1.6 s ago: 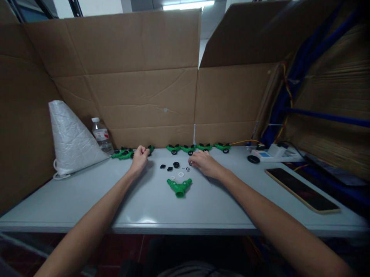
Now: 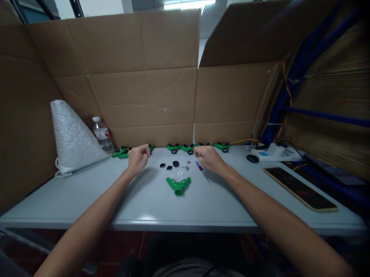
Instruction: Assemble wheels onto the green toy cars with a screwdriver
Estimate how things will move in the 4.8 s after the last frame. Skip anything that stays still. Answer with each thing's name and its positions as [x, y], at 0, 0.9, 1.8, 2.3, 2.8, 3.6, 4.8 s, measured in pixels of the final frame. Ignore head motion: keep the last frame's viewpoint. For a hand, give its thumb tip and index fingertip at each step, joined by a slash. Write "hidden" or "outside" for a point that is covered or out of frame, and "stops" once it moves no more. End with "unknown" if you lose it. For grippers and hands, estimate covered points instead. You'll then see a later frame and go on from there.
green Y-shaped plastic body: [179, 186] [179, 186] [179, 186] [177, 190] [167, 193] [167, 166] [165, 166]
small black rubber ring: [188, 162] [188, 162] [189, 161] [185, 159] [182, 160] [180, 156] [176, 159]
left hand: [143, 156]/[148, 157] [157, 151]/[158, 150] [178, 177]/[167, 176] [178, 182]/[173, 182] [177, 187]/[176, 182] [174, 161]/[173, 158] [176, 161]/[175, 161]
right hand: [203, 157]/[196, 158] [200, 157]/[194, 159] [190, 162]/[189, 163] [185, 159]/[185, 160] [184, 160]/[183, 162] [179, 156]/[181, 155] [178, 160]/[174, 160]

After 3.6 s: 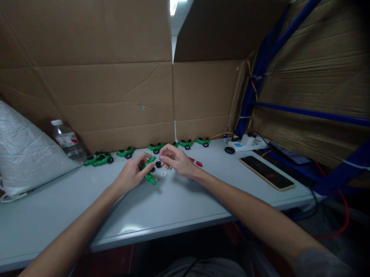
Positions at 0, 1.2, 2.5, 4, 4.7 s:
small black rubber ring: [161, 158] [157, 162] [157, 162] [156, 164] [154, 162]
left hand: [155, 164]/[154, 161] [157, 164]/[156, 163] [154, 161]/[156, 172] [155, 164]/[152, 172] [151, 158]/[154, 168]
right hand: [159, 158]/[161, 157] [158, 162]/[155, 162] [158, 165]/[157, 166] [157, 168]/[159, 171] [156, 169]/[153, 162]

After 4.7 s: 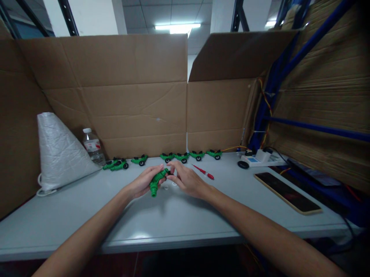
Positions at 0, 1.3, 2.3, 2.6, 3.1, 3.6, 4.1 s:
green Y-shaped plastic body: [157, 180] [156, 174] [159, 169] [160, 168] [158, 167] stops
left hand: [165, 166]/[167, 176] [160, 159]/[160, 167] [164, 163]/[161, 164] [164, 163]/[161, 163] [163, 161]/[160, 162] [161, 159]/[158, 160] [162, 160]/[158, 164]
right hand: [169, 177]/[167, 169] [183, 170]/[181, 171] [183, 177]/[182, 177] [182, 172]/[181, 172] [179, 173]/[180, 173] [180, 171]/[180, 173] [176, 171]/[176, 172]

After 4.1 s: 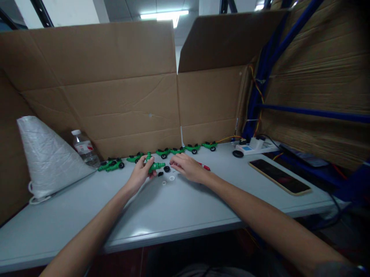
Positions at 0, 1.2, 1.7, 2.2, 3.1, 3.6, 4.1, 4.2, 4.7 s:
green Y-shaped plastic body: [152, 164] [154, 168] [154, 170] [155, 171] [153, 173] [153, 169] stops
left hand: [156, 158]/[154, 161] [161, 162]/[156, 161] [160, 162]/[159, 162] [159, 163]/[161, 163] [159, 162]/[161, 168] [158, 159]/[156, 165] stops
right hand: [172, 167]/[172, 167] [167, 170]/[168, 167] [166, 170]/[166, 167] [164, 174]/[164, 169] [164, 173]/[161, 172] [164, 173]/[162, 167] [165, 171]/[162, 168] [166, 171]/[163, 169] [166, 173]/[167, 174]

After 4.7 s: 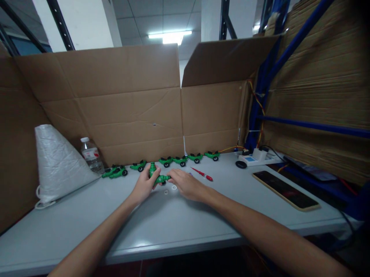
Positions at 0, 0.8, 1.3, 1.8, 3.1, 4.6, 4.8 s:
right hand: [169, 181]/[170, 182] [168, 180]/[167, 181] [167, 184]/[165, 181] [168, 180]/[167, 179] [170, 180]/[168, 179] [176, 171]/[172, 170] [177, 169]/[171, 166]

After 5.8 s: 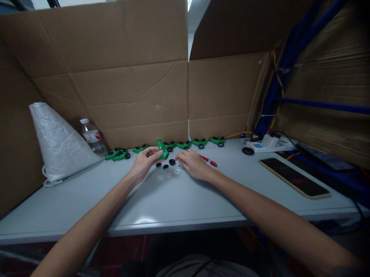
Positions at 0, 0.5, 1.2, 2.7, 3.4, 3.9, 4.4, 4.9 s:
green Y-shaped plastic body: [162, 152] [159, 149] [159, 150] [155, 153] [153, 153] [157, 153] [162, 155] [165, 160]
white plastic washer: [177, 172] hidden hidden [180, 152] [179, 151] [178, 153] [174, 155] [171, 158]
left hand: [162, 152]/[160, 150] [160, 149]/[157, 146] [161, 150]/[160, 149] [158, 147]/[158, 152] [158, 148]/[159, 153] [160, 151]/[162, 156] [165, 153]/[167, 158] [169, 158]/[171, 164]
right hand: [179, 162]/[176, 162] [174, 173]/[170, 167] [173, 171]/[168, 164] [179, 153]/[181, 155] [179, 153]/[179, 151] [177, 156]/[175, 153] [174, 159]/[173, 152] [172, 162]/[172, 158]

